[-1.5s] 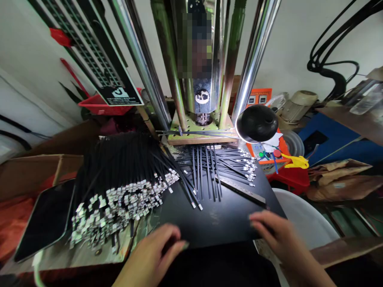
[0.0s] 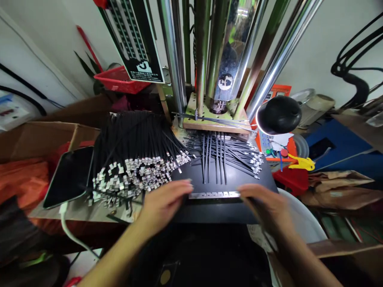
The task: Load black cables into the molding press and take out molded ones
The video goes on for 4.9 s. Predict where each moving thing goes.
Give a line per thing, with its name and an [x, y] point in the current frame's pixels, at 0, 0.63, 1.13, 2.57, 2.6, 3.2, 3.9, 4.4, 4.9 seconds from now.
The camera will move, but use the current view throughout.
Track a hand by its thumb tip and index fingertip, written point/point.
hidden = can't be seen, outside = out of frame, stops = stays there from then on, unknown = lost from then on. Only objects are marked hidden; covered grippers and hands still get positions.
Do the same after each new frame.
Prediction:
bunch of black cables: [214, 159] [214, 159] [214, 159] [214, 159] [214, 159] [214, 159] [214, 159] [213, 167] [212, 176]
bunch of black cables: [260, 223] [225, 218] [218, 219] [235, 220] [235, 220] [219, 220] [218, 214] stops
left hand: [176, 191]/[187, 189] [212, 203]/[217, 204] [207, 201]/[215, 203] [171, 195]/[176, 191] [171, 195]/[176, 191] [199, 200]/[208, 202] unknown
right hand: [250, 198]/[244, 197] [228, 198]/[222, 202] [231, 198]/[226, 203] [244, 196]/[241, 200] [238, 195]/[236, 201] [243, 201]/[232, 193] [214, 119]/[211, 120] unknown

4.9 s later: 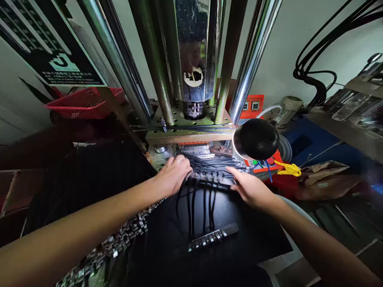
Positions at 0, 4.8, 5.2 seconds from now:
slotted metal jig bar: [211, 179] [202, 249] [202, 249]
left hand: [190, 173]/[190, 175] [36, 229]/[34, 233] [63, 235]/[68, 233]
right hand: [234, 183]/[226, 167] [138, 192]/[155, 185] [182, 203]/[186, 204]

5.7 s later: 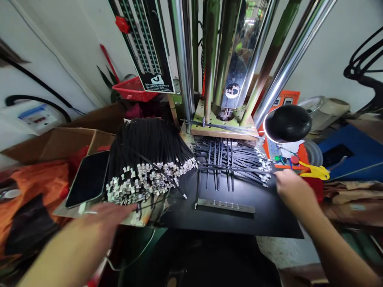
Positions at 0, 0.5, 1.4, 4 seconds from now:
bunch of black cables: [266, 171] [256, 236] [250, 233] [226, 226]
right hand: [283, 178]/[278, 182] [243, 212]/[237, 211] [237, 206]/[230, 208] unknown

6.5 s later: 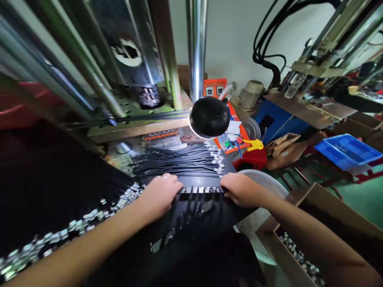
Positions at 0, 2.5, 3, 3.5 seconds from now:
slotted metal jig bar: [200, 190] hidden [216, 188] [216, 188]

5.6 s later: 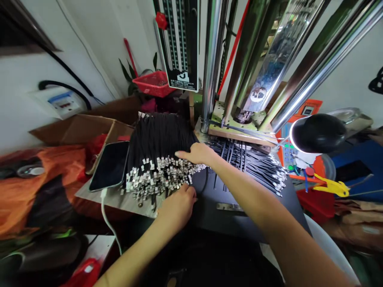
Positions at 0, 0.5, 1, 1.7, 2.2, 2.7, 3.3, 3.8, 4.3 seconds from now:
slotted metal jig bar: [235, 208] [235, 208] [249, 211] [245, 205] [240, 206] [239, 206] [249, 208] [252, 209] [244, 211]
bunch of black cables: hidden [224, 169] outside [266, 235] [275, 236] [263, 235] [258, 236] [252, 235] [244, 237]
right hand: [178, 151]/[192, 156] [244, 180]/[244, 185] [377, 215]/[375, 200] [258, 211]/[252, 209] [263, 210]/[261, 210] [260, 214]/[254, 210] [270, 213]/[262, 211] [264, 210]/[257, 189] [265, 215]/[256, 208]

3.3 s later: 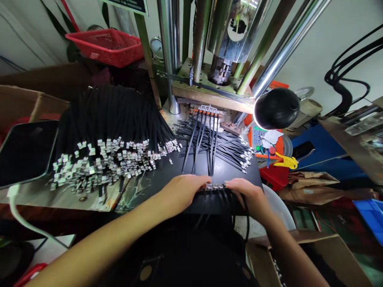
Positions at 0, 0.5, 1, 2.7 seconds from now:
slotted metal jig bar: [215, 187] [216, 188] [210, 191] [208, 192]
bunch of black cables: [221, 211] [215, 212] [209, 214] [209, 206]
left hand: [199, 188]/[208, 189] [205, 186]/[212, 188] [188, 194]/[193, 197] [198, 110]/[200, 111]
right hand: [233, 190]/[226, 189] [227, 188]/[221, 169] [230, 193]/[222, 187] [229, 117]/[227, 118]

